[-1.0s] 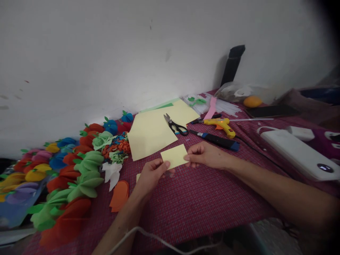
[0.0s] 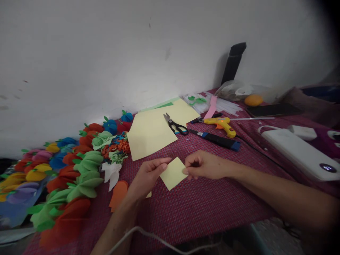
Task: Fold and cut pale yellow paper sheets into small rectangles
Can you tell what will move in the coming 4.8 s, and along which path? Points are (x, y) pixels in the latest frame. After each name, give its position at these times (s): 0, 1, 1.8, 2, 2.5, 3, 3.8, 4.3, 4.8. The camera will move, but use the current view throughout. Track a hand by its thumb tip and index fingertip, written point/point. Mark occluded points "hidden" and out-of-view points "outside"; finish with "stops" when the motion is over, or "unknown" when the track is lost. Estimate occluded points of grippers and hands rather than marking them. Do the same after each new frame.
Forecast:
small pale yellow paper rectangle: (174, 174) (173, 163) (183, 179) (183, 183) (190, 163) (184, 187) (186, 182) (180, 190) (163, 189)
left hand: (171, 166)/(173, 160) (172, 165)/(174, 171) (181, 171)/(182, 175) (181, 172)/(182, 183) (150, 157)/(152, 161) (178, 177)/(178, 186) (179, 173)/(179, 181) (175, 171)/(175, 177) (167, 179)/(168, 182)
right hand: (184, 173)/(189, 179) (184, 159)/(187, 169) (183, 166)/(187, 171) (182, 170)/(187, 175) (189, 154)/(195, 159) (187, 168)/(191, 172) (183, 167)/(184, 169) (180, 166)/(184, 168) (167, 174)/(175, 173)

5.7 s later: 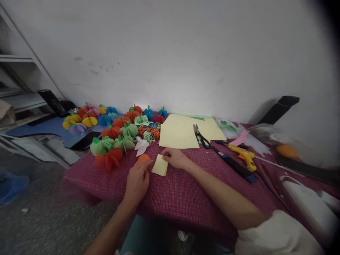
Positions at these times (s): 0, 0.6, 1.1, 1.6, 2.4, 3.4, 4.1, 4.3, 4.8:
left hand: (146, 170)/(152, 161) (153, 176)/(161, 171) (155, 176)/(162, 169) (163, 179)/(163, 170) (168, 190)/(164, 171) (167, 189)/(160, 173) (165, 184)/(161, 172) (166, 183)/(162, 172) (163, 181)/(160, 168)
right hand: (163, 157)/(162, 157) (164, 158)/(162, 158) (164, 159)/(162, 157) (161, 168)/(155, 165) (163, 157)/(159, 153) (166, 153)/(161, 151) (161, 156)/(162, 153) (159, 159)/(162, 154) (159, 161)/(161, 160)

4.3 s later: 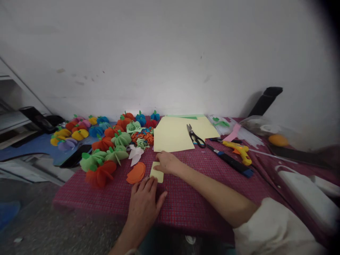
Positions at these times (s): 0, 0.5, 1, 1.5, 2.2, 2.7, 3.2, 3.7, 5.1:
small pale yellow paper rectangle: (157, 172) (157, 171) (169, 168) (171, 162) (174, 162) (162, 168) (171, 175) (175, 176) (167, 202)
left hand: (163, 191)/(159, 179) (160, 189)/(156, 176) (166, 163)/(167, 168) (169, 159)/(165, 169) (166, 159)/(168, 158) (163, 163)/(162, 172) (171, 168)/(168, 177) (160, 174)/(157, 182) (169, 183)/(164, 193)
right hand: (155, 166)/(158, 160) (154, 169)/(157, 167) (167, 158)/(168, 159) (184, 148)/(185, 151) (179, 153)/(179, 156) (179, 153)/(178, 156) (172, 165)/(171, 168) (174, 164)/(173, 167) (172, 179)/(172, 181)

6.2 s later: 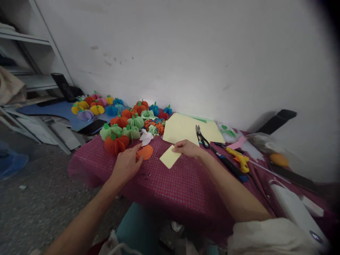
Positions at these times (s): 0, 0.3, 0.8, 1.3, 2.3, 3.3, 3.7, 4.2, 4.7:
small pale yellow paper rectangle: (171, 157) (162, 163) (158, 165) (157, 165) (157, 165) (160, 158) (157, 156) (148, 162) (147, 162)
orange paper cutouts: (146, 152) (147, 152) (148, 151) (148, 149) (150, 140) (155, 141) stops
left hand: (143, 155)/(142, 146) (145, 152)/(137, 152) (148, 154)/(144, 148) (151, 151)/(144, 147) (154, 138)/(150, 135) (150, 144)/(154, 140) (140, 160)/(144, 155) (144, 166)/(149, 159) (153, 186)/(154, 164)
right hand: (172, 150)/(172, 153) (163, 157)/(163, 159) (160, 158)/(161, 160) (160, 159)/(160, 160) (161, 159)/(160, 159) (165, 151)/(165, 153) (160, 150)/(162, 152) (148, 155)/(148, 155) (151, 159)/(148, 159)

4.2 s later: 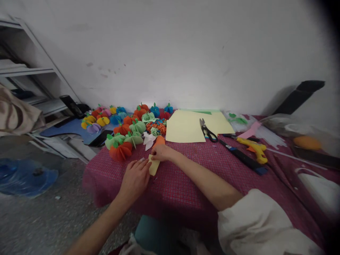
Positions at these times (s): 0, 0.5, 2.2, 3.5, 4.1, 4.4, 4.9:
large pale yellow paper sheet: (185, 127) (185, 127) (191, 152) (215, 165) (216, 168) stops
left hand: (149, 171)/(153, 163) (160, 190)/(159, 167) (190, 149)/(190, 151) (203, 148)/(206, 147) (201, 149)/(205, 148) (201, 151)/(205, 151) (195, 154)/(200, 156)
right hand: (152, 159)/(153, 158) (155, 163)/(153, 163) (222, 174)/(213, 168) (230, 149)/(225, 147) (229, 153)/(222, 147) (230, 151)/(227, 151) (229, 153)/(229, 154)

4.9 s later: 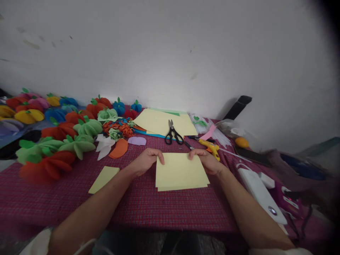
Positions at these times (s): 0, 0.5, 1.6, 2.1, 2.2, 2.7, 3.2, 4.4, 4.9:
left hand: (160, 162)/(163, 163) (156, 163)/(161, 170) (172, 186)/(178, 164) (165, 180)/(175, 160) (161, 174)/(174, 159) (162, 170)/(173, 162) (161, 172)/(173, 164) (161, 172)/(172, 167) (161, 172)/(172, 167)
right hand: (191, 158)/(191, 158) (191, 161)/(192, 163) (190, 161)/(186, 164) (192, 159)/(186, 158) (192, 159)/(186, 158) (193, 161)/(184, 159) (193, 166)/(189, 171) (195, 168)/(189, 171) (194, 160)/(187, 158)

